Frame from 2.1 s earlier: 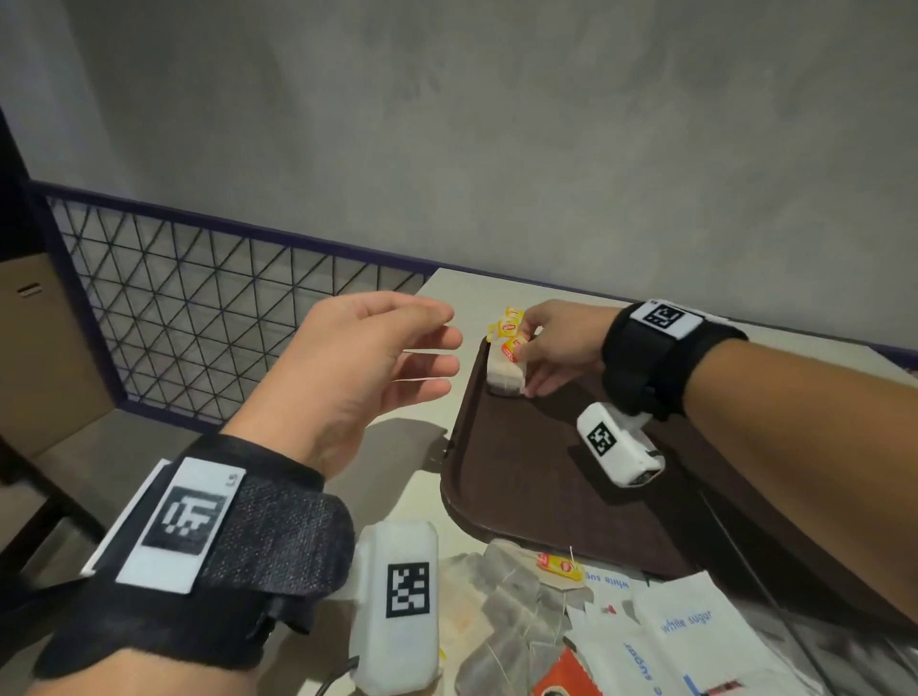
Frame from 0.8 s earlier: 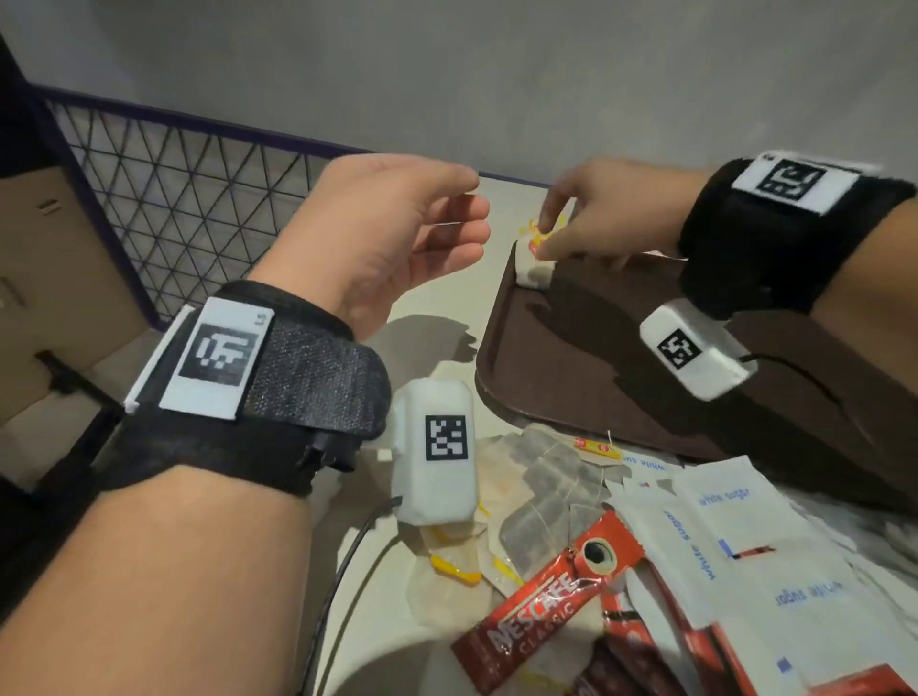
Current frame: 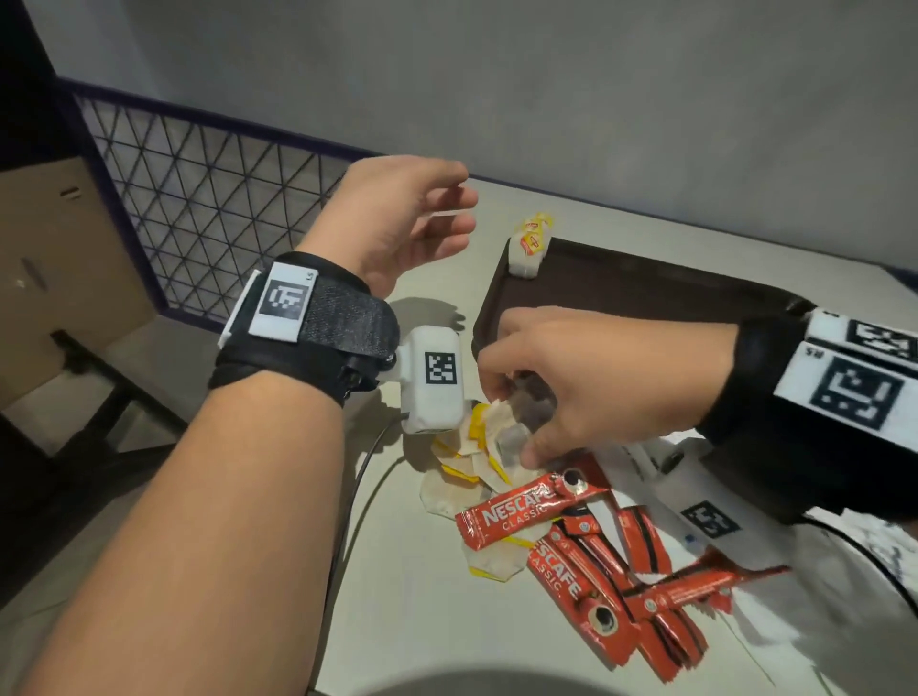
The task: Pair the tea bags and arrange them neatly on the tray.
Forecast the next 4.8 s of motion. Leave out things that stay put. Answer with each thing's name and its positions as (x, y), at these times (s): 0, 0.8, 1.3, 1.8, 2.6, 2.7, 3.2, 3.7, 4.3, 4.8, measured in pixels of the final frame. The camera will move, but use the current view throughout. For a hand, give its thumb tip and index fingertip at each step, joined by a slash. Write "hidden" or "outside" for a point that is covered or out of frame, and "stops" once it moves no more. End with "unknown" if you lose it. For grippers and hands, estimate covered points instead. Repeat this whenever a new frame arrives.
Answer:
tea bag with yellow tag: (505, 438) (585, 273) (597, 271) (619, 261) (617, 274) (618, 275) (629, 257) (627, 264) (626, 265) (657, 234)
tea bag with yellow tag: hidden hidden hidden hidden hidden hidden (589, 254) (588, 251) (585, 281) (519, 252)
left hand: (465, 174)/(462, 180) (617, 187)/(628, 238) (606, 248)/(630, 263) (596, 293)/(642, 266) (623, 304)/(632, 271) (631, 302)/(636, 271) (640, 260)/(640, 256) (636, 262)/(638, 252) (617, 256)/(640, 263) (530, 239)/(546, 246)
right hand: (507, 460)/(489, 403) (610, 269)/(588, 279) (579, 280)/(620, 191) (640, 255)/(666, 258) (628, 263)/(625, 245) (622, 269)/(618, 240) (638, 244)/(640, 265) (642, 239)/(640, 236) (660, 262)/(640, 232) (696, 206)/(688, 218)

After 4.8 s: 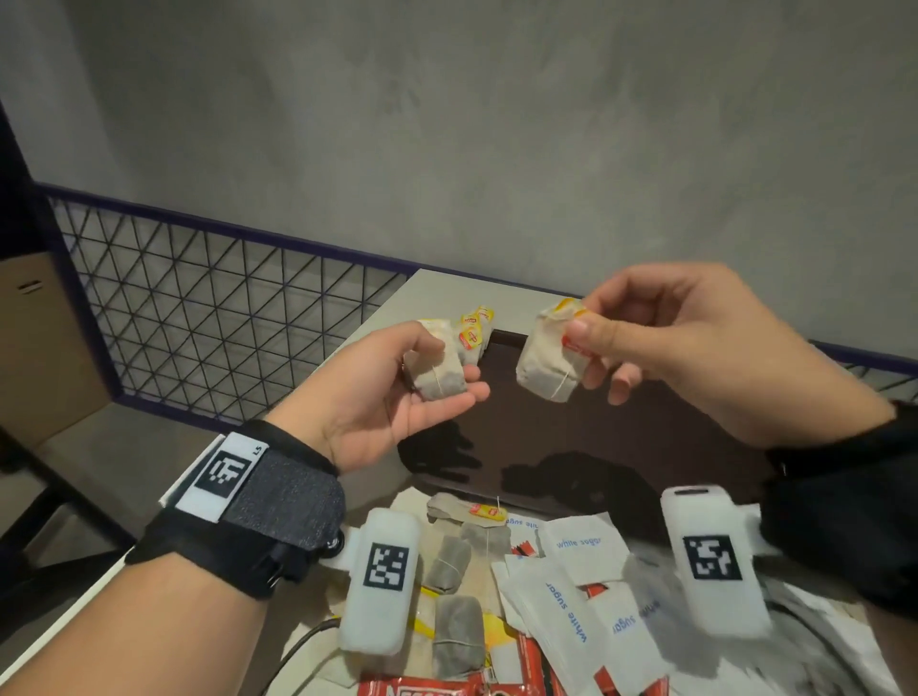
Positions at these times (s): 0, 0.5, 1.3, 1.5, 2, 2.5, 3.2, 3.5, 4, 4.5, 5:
tea bag with yellow tag: (552, 353) (492, 369) (463, 363) (463, 359) (462, 358) (463, 355) stops
tea bag with yellow tag: (436, 362) (403, 350) (396, 347) (397, 347) (406, 347) (483, 375) (517, 385) (546, 391) (528, 389) (531, 377) (551, 364)
left hand: (443, 351)/(465, 352) (394, 355)/(417, 335) (391, 351)/(413, 336) (394, 349)/(414, 335) (398, 354)/(416, 332) (477, 371)/(513, 374) (516, 351)/(571, 390) (538, 388)/(559, 401) (522, 391)/(538, 385) (507, 369)/(521, 366) (494, 357)/(514, 362)
right hand: (577, 332)/(579, 337) (501, 359)/(508, 348) (459, 375)/(479, 331) (457, 386)/(474, 336) (467, 355)/(492, 317) (562, 336)/(543, 301) (532, 355)/(528, 361) (537, 374)/(543, 344) (533, 355)/(540, 346) (535, 351)/(536, 337) (588, 355)/(546, 315)

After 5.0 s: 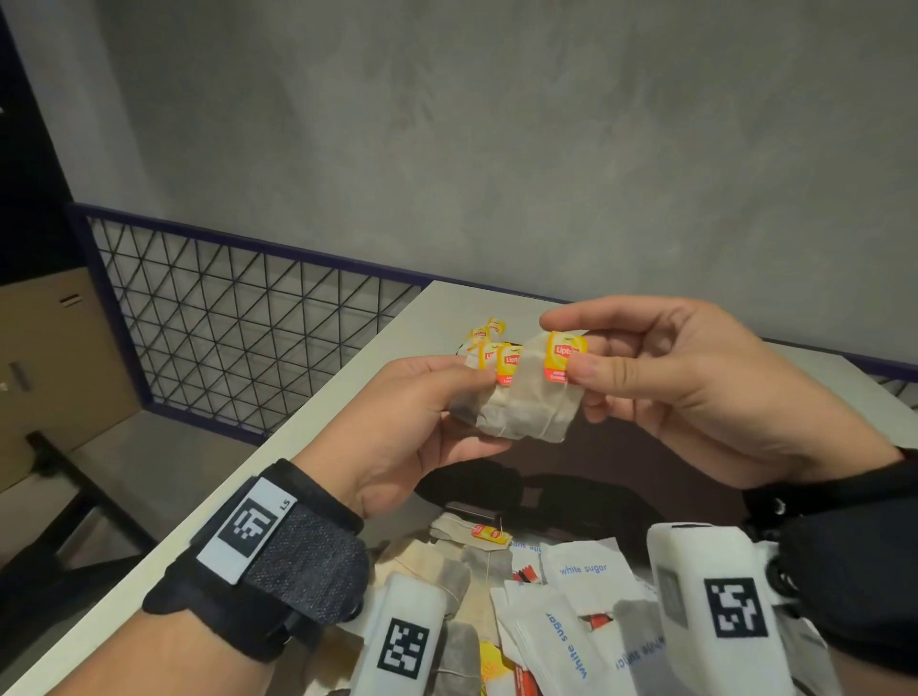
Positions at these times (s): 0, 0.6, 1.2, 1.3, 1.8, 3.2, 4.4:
tea bag with yellow tag: (546, 387) (520, 405) (520, 403) (525, 395) (487, 403) hidden hidden
tea bag with yellow tag: (495, 390) (485, 392) (482, 394) (480, 382) (416, 338) (453, 365) (466, 397)
left hand: (494, 377)/(515, 382) (509, 382)/(527, 386) (497, 374)/(518, 381) (481, 361)/(503, 371) (400, 320)/(418, 323) (436, 347)/(449, 350) (397, 340)/(396, 344)
right hand: (582, 380)/(543, 337) (520, 380)/(521, 358) (517, 377)/(527, 388) (522, 374)/(534, 383) (483, 393)/(490, 393) (451, 325)/(453, 329) (454, 391)/(468, 377)

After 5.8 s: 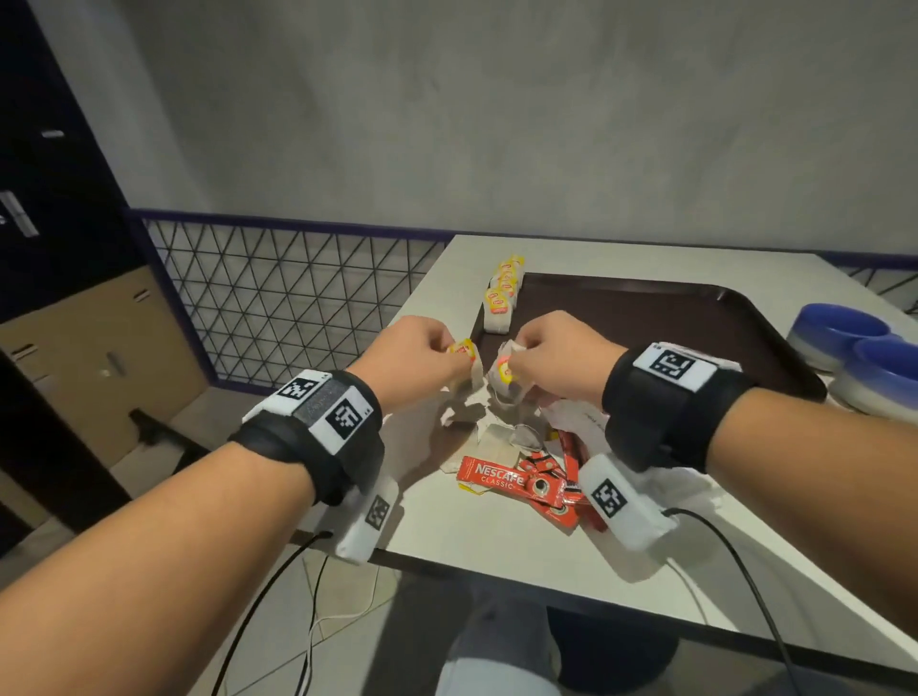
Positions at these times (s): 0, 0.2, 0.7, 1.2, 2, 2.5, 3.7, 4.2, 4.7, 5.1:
tea bag with yellow tag: (506, 376) (525, 349) (600, 313) (620, 278) (620, 269) (617, 273) (610, 279) (587, 274) (555, 246) (601, 290)
bunch of tea bags: (465, 364) (452, 353) (563, 320) (594, 307) (568, 287) (581, 297) (562, 296) (545, 284) (519, 263) (561, 287)
left hand: (469, 368)/(448, 373) (451, 332)/(455, 329) (573, 283)/(612, 308) (618, 284)/(632, 281) (590, 271)/(599, 263) (615, 287)/(634, 278) (585, 268)/(591, 267) (576, 253)/(571, 248) (546, 228)/(539, 228) (603, 264)/(596, 262)
right hand: (518, 362)/(515, 375) (545, 344)/(534, 343) (604, 301)/(593, 313) (617, 271)/(611, 251) (628, 250)/(624, 238) (607, 256)/(605, 242) (610, 257)/(611, 236) (594, 266)/(602, 268) (594, 282)/(595, 289) (618, 247)/(604, 248)

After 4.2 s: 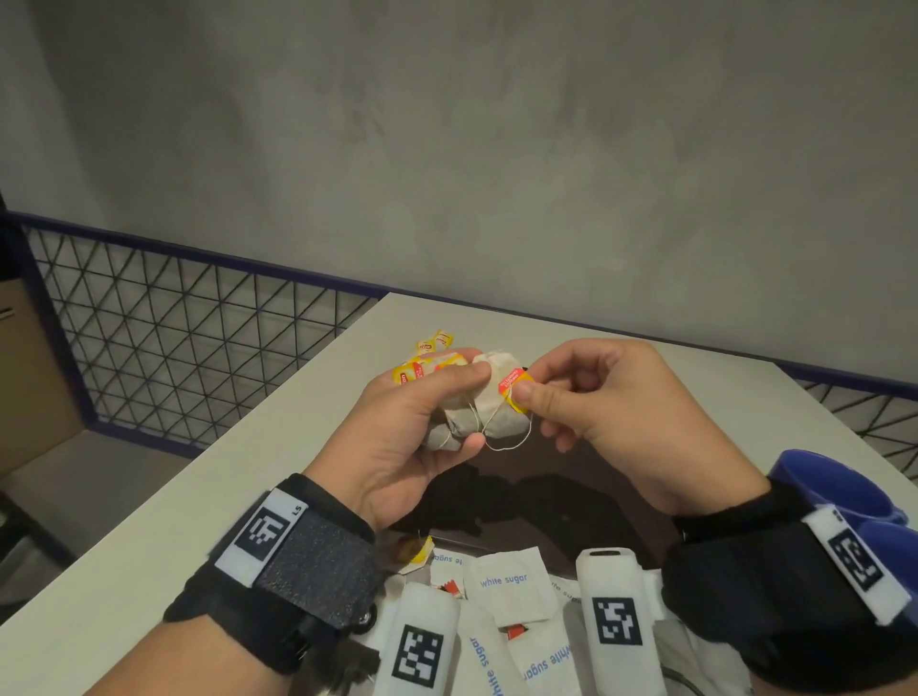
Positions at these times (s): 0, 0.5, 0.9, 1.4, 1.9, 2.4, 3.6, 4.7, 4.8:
tea bag with yellow tag: (502, 396) (459, 351) (519, 426) (522, 453) (526, 453) (520, 417) (519, 411) (498, 393) (471, 400)
bunch of tea bags: (442, 402) (402, 371) (457, 418) (462, 431) (462, 426) (449, 403) (452, 409) (395, 392) (361, 380)
left hand: (487, 364)/(486, 352) (443, 326)/(438, 322) (519, 394)/(515, 383) (533, 425)/(528, 408) (518, 421)/(518, 394) (502, 394)/(489, 380) (511, 407)/(492, 395) (423, 330)/(430, 359) (370, 327)/(386, 349)
right hand: (512, 389)/(524, 391) (511, 410)/(513, 418) (549, 363)/(531, 359) (541, 381)/(521, 370) (527, 413)/(523, 359) (523, 391)/(528, 393) (509, 386)/(522, 394) (488, 376)/(500, 383) (462, 382)/(480, 385)

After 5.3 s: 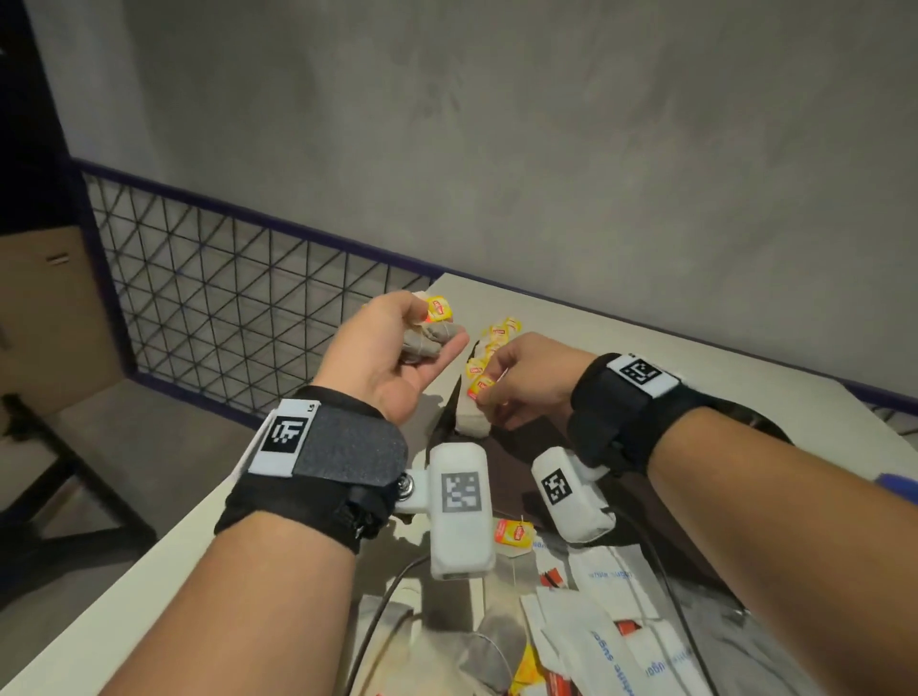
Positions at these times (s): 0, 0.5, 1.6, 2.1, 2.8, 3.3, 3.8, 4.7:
bunch of tea bags: (429, 330) (499, 357) (552, 376) (523, 362) (572, 379) (561, 376) stops
tea bag with yellow tag: hidden (547, 357) (613, 401) (648, 382) (642, 388) (642, 388) (638, 392) (633, 404)
left hand: (431, 312)/(439, 305) (554, 345)/(550, 343) (625, 370)/(605, 362) (579, 334)/(566, 333) (645, 404)/(630, 376) (630, 386)/(612, 365) (640, 392)/(623, 370) (635, 376)/(608, 357)
right hand: (478, 406)/(481, 394) (603, 314)/(579, 341) (642, 356)/(634, 342) (670, 363)/(648, 326) (636, 371)/(628, 340) (658, 366)/(634, 332) (634, 370)/(633, 339) (633, 379)/(637, 329)

